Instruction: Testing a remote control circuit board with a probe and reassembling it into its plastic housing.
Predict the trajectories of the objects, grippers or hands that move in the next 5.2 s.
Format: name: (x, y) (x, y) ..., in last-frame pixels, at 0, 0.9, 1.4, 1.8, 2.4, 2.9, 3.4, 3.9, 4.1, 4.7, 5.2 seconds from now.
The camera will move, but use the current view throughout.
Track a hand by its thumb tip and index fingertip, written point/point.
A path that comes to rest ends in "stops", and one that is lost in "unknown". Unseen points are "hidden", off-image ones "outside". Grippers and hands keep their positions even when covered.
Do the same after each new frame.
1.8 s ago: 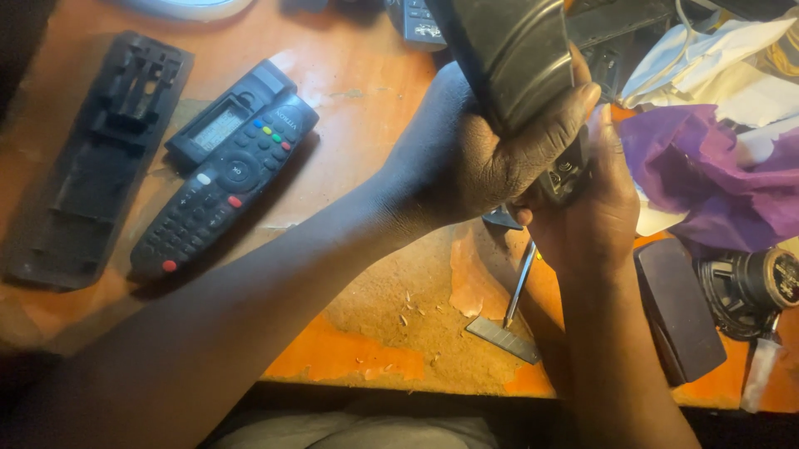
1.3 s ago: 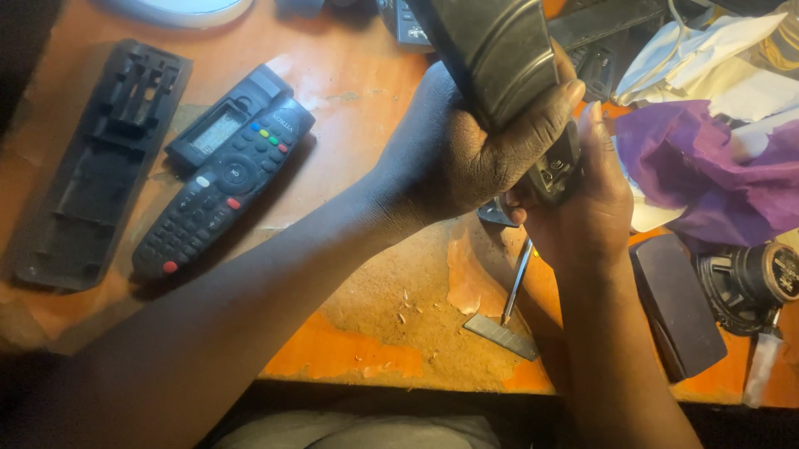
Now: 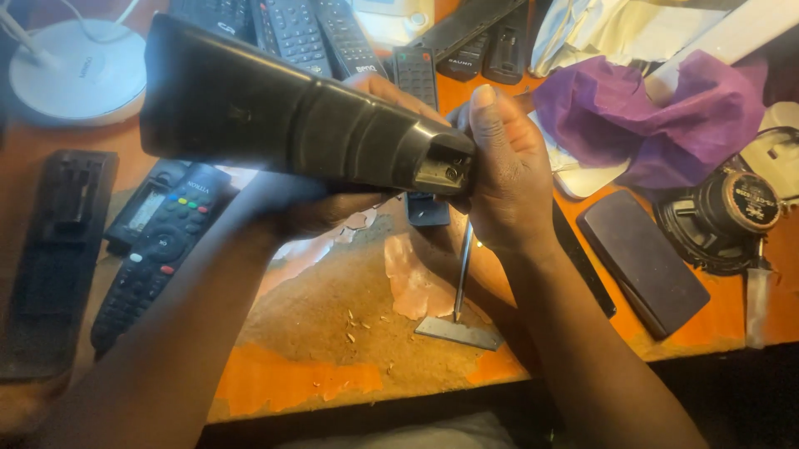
black remote back housing with green circuit board: (312, 125) (323, 131) (358, 173) (397, 197) (446, 161) (453, 85) (464, 108) (473, 115) (468, 111) (352, 58) (370, 65)
black remote front cover with keypad: (418, 94) (418, 94) (418, 94) (418, 94) (418, 94) (418, 94) (418, 94) (418, 94) (418, 94) (413, 114) (417, 115)
left hand: (414, 190)/(418, 166) (426, 212)/(436, 131) (419, 171)/(404, 129) (419, 184)/(413, 148) (423, 183)/(409, 146) (453, 201)/(407, 146) (436, 149)/(431, 156) (441, 153)/(439, 154) (451, 172)/(446, 172) (368, 100)/(373, 63) (381, 116)/(384, 91)
right hand: (484, 93)/(466, 153) (460, 95)/(435, 138) (421, 143)/(421, 115) (404, 153)/(416, 141) (410, 146)/(412, 137) (443, 122)/(437, 121) (464, 105)/(451, 118) (473, 95)/(464, 114) (475, 98)/(463, 111) (421, 158)/(426, 139) (419, 178)/(431, 104)

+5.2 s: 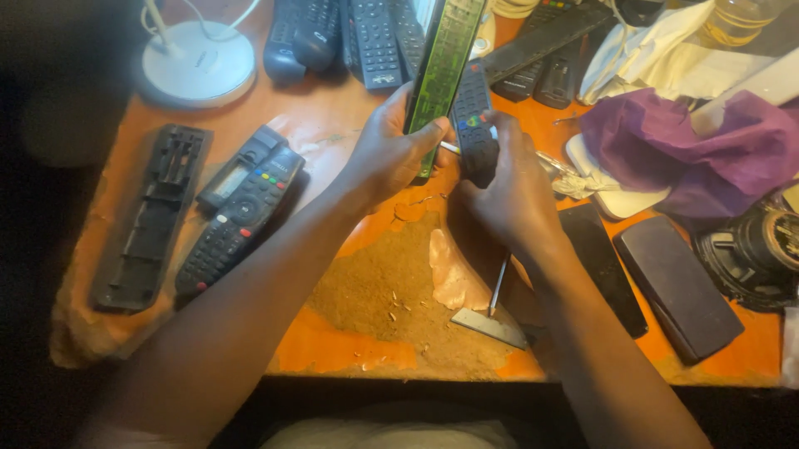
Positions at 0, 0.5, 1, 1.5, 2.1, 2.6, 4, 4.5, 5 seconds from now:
black remote back housing with green circuit board: (441, 77) (463, 99) (466, 98) (453, 99) (457, 99) (454, 95) (430, 92) (449, 87) (451, 97)
black remote front cover with keypad: (476, 125) (524, 92) (498, 83) (467, 94) (468, 92) (463, 80) (447, 84) (416, 103) (425, 108)
left hand: (445, 122)/(449, 101) (458, 132)/(465, 128) (461, 153)/(470, 112) (454, 148)/(461, 103) (454, 116)/(477, 120) (469, 124)/(457, 146) (445, 101)/(469, 102) (467, 116)/(450, 100) (456, 144)/(450, 106)
right hand: (469, 182)/(488, 117) (510, 147)/(515, 88) (488, 163)/(498, 71) (458, 182)/(482, 89) (434, 191)/(474, 102) (436, 189)/(473, 102) (439, 164)/(457, 214) (412, 198)/(427, 222) (410, 197)/(417, 210)

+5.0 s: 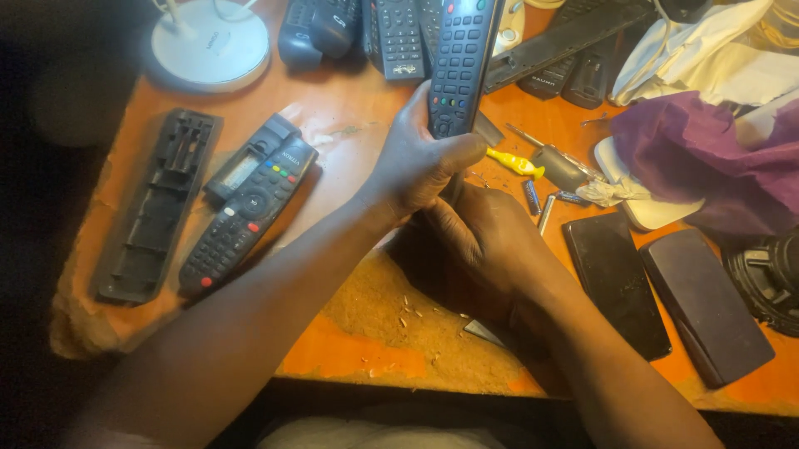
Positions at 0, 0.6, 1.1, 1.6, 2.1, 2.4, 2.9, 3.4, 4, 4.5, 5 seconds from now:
black remote back housing with green circuit board: (478, 94) hidden hidden (442, 132) (434, 102) (429, 82) (435, 90) (441, 112) hidden hidden hidden
black remote front cover with keypad: (454, 106) (467, 119) (477, 119) (468, 129) (458, 129) (467, 126) (474, 122) (466, 105) (480, 118) (500, 173) (494, 185)
left hand: (480, 145)/(475, 103) (513, 137)/(484, 126) (451, 84)/(499, 94) (447, 76)/(502, 126) (424, 80)/(482, 119) (425, 83)/(485, 111) (442, 101)/(495, 117) (482, 115)/(504, 149) (464, 85)/(488, 99) (513, 131)/(509, 177) (494, 108)/(512, 148)
right hand: (428, 200)/(433, 212) (494, 154)/(485, 212) (469, 166)/(474, 205) (480, 156)/(436, 166) (472, 157)/(447, 113) (480, 157)/(460, 109) (497, 142)/(482, 107) (497, 138)/(469, 124) (502, 141)/(506, 186) (565, 117)/(515, 164) (543, 129)/(516, 175)

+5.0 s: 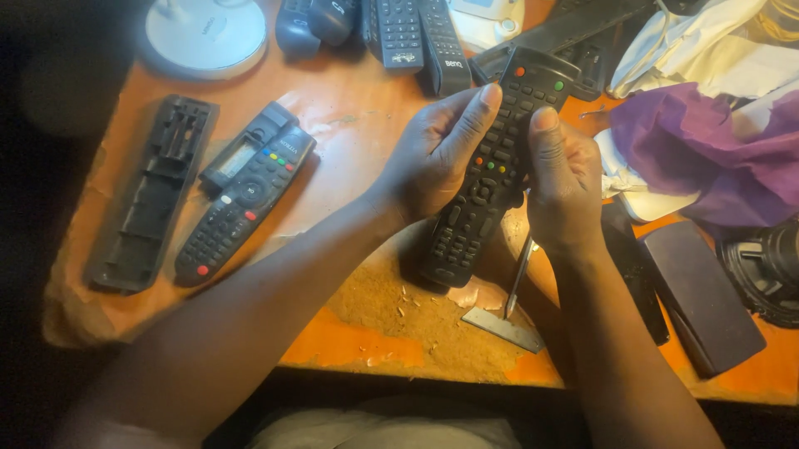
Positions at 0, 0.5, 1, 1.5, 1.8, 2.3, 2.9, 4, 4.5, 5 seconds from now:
black remote front cover with keypad: (494, 172) (513, 219) (479, 231) (496, 198) (512, 168) (496, 130) (493, 162) (460, 173) stops
black smartphone: (633, 272) (633, 272) (633, 272) (633, 272) (633, 272) (633, 272) (633, 272) (568, 292) (637, 327) (621, 291)
left hand: (496, 92)/(513, 135) (535, 146)/(491, 185) (516, 143)/(490, 177) (522, 127)/(543, 179) (507, 137)/(502, 186) (479, 95)/(473, 137) (495, 197)/(479, 168) (462, 218)/(449, 171) (460, 228)/(459, 165) (462, 224)/(463, 162)
right hand: (544, 116)/(515, 163) (609, 99)/(594, 165) (535, 127)/(550, 170) (587, 95)/(601, 141) (621, 82)/(583, 96) (503, 133)/(504, 204) (639, 290)/(647, 281) (564, 320)/(625, 268) (642, 331)/(646, 294) (690, 308)/(605, 250)

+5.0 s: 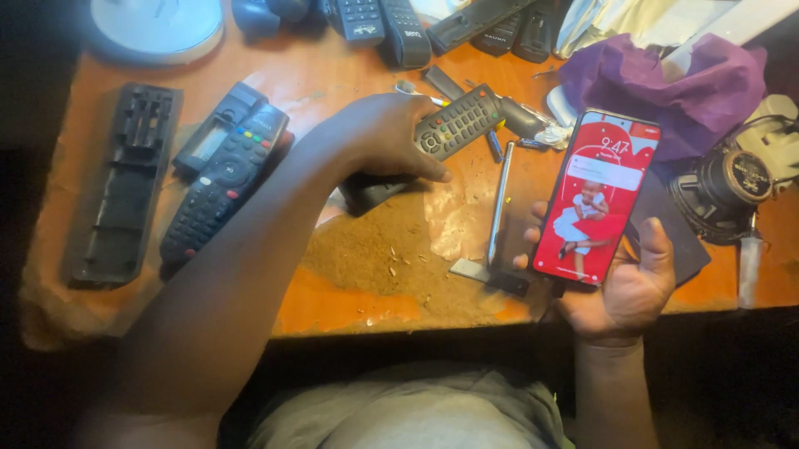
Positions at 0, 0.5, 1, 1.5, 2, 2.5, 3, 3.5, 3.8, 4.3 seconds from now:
black remote front cover with keypad: (434, 140) (439, 132) (437, 135) (488, 100) (494, 105) (491, 110) (487, 111) (492, 115) (489, 117) (443, 82)
black smartphone: (595, 200) (583, 202) (569, 183) (518, 174) (495, 178) (497, 177) (500, 185) (488, 200) (502, 202) (546, 183)
left hand: (444, 181)/(438, 126) (432, 168)/(426, 136) (430, 169)/(428, 136) (492, 140)/(485, 119) (496, 142)/(504, 117) (494, 142)/(493, 120) (493, 144)/(487, 122) (495, 149)/(492, 123) (497, 150)/(487, 123) (478, 105)/(460, 76)
right hand: (651, 224)/(575, 188) (627, 210)/(542, 195) (581, 265)/(558, 183) (541, 208)/(527, 177) (530, 204)/(523, 170) (541, 223)/(516, 186) (513, 209)/(518, 178) (519, 233)/(517, 181) (565, 228)/(526, 177) (587, 229)/(542, 174)

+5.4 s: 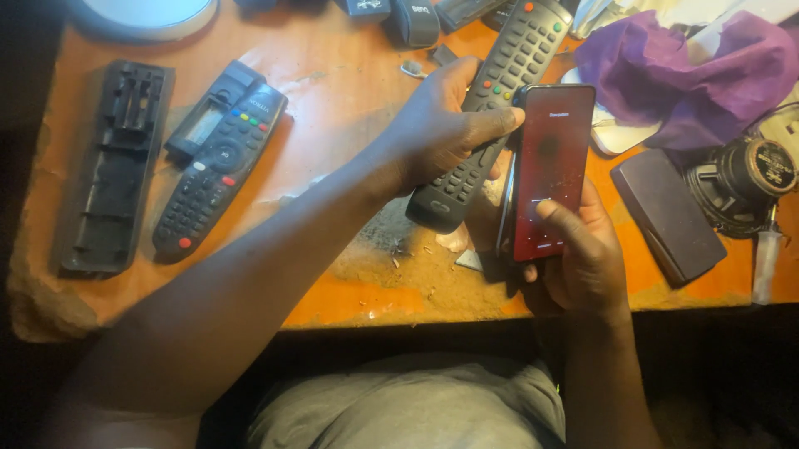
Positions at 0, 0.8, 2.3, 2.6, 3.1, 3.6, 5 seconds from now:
black remote back housing with green circuit board: hidden hidden (515, 93) (516, 114) (502, 135) (508, 144) (506, 149)
black remote front cover with keypad: (492, 110) (483, 96) (513, 79) (517, 103) (502, 122) (507, 131) (507, 135)
black smartphone: (552, 175) (555, 181) (592, 217) (601, 297) (536, 280) (530, 290) (518, 288)
left hand: (521, 117)/(501, 104) (507, 98)/(500, 79) (482, 116)/(554, 75) (484, 116)/(529, 108) (534, 127)/(522, 115) (539, 129)/(520, 125) (537, 140)/(534, 132)
right hand: (540, 205)/(533, 168) (582, 216)/(548, 163) (631, 268)/(571, 196) (651, 382)/(536, 348) (575, 352)/(497, 275) (574, 369)/(481, 284) (555, 370)/(494, 279)

